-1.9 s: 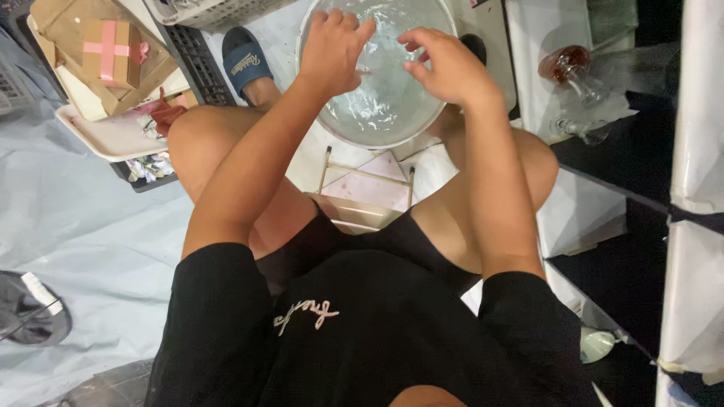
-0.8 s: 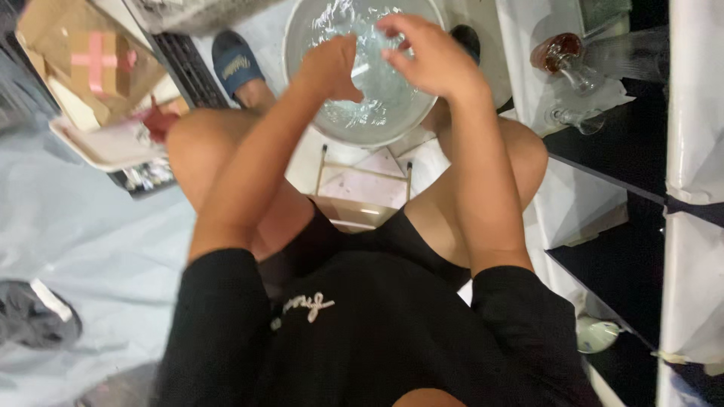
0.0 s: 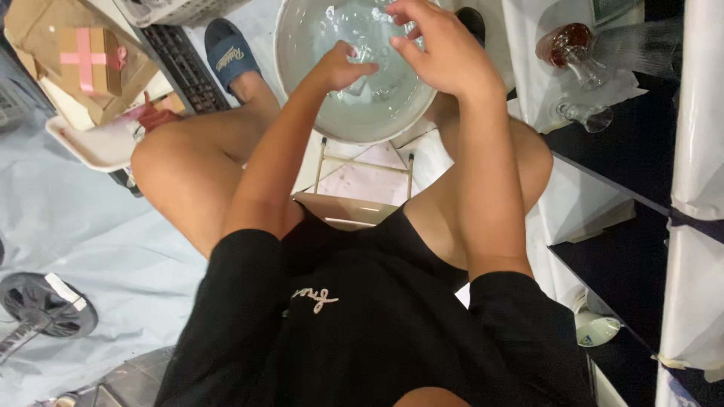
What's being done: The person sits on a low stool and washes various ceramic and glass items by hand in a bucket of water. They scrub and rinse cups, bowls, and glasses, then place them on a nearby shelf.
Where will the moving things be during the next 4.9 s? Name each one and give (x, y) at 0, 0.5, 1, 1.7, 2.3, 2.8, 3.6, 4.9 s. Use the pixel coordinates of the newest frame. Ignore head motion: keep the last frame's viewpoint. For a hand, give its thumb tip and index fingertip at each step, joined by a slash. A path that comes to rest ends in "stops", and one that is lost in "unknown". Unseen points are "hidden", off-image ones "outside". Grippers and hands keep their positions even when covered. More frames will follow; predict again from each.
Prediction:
clear glass cup: (358, 62) (356, 57) (370, 38) (371, 33) (362, 38) (359, 37) (357, 45) (358, 52)
left hand: (375, 68)/(349, 53) (363, 77)/(342, 44) (379, 62)/(366, 7) (369, 58)/(367, 7) (359, 64)/(356, 16) (357, 63)/(351, 17) (351, 63)/(350, 21) (348, 65)/(351, 48)
right hand: (395, 41)/(391, 10) (402, 39)/(399, 3) (398, 40)/(366, 19) (389, 69)/(368, 51) (388, 71)/(363, 57) (381, 70)/(357, 58) (393, 63)/(372, 51) (367, 69)/(369, 58)

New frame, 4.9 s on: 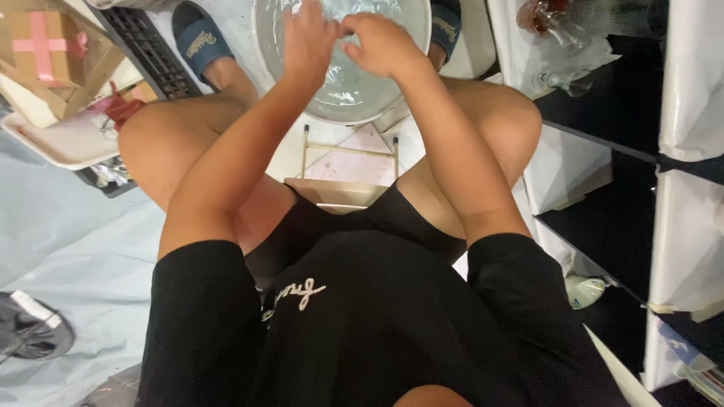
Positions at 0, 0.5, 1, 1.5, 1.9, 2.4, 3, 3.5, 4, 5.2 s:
clear glass cup: (335, 34) (335, 44) (378, 25) (591, 185) (577, 132) hidden hidden hidden hidden hidden
clear stemmed glass: (566, 31) (566, 31) (566, 31) (566, 31) (566, 31) (566, 31) (566, 31) (598, 34) (432, 97) (325, 18)
left hand: (325, 49)/(327, 30) (325, 64)/(328, 24) (392, 58)/outside (478, 176)/(499, 139) (490, 216)/(518, 186) (492, 207)/(521, 176) (430, 108)/(451, 66) (398, 90)/(388, 32) (382, 120)/(381, 73) (314, 33)/(308, 19)
right hand: (344, 48)/(346, 38) (367, 24)/(360, 13) (381, 65)/outside (555, 188)/(621, 172) (583, 115)/(609, 119) (586, 124)/(602, 124) (545, 41)/(575, 24) (580, 55)/(614, 26) (457, 111)/(453, 94) outside

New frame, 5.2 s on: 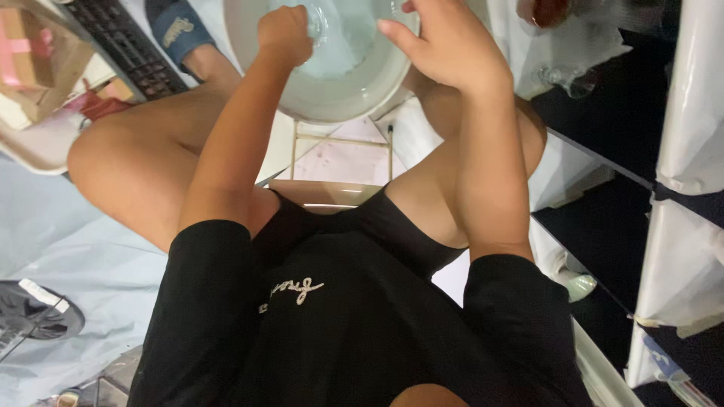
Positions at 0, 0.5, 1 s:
left hand: (304, 41)/(298, 26) (332, 40)/(324, 23) (337, 39)/(338, 30)
right hand: (385, 29)/outside (388, 34)/(409, 17) (371, 31)/(390, 7)

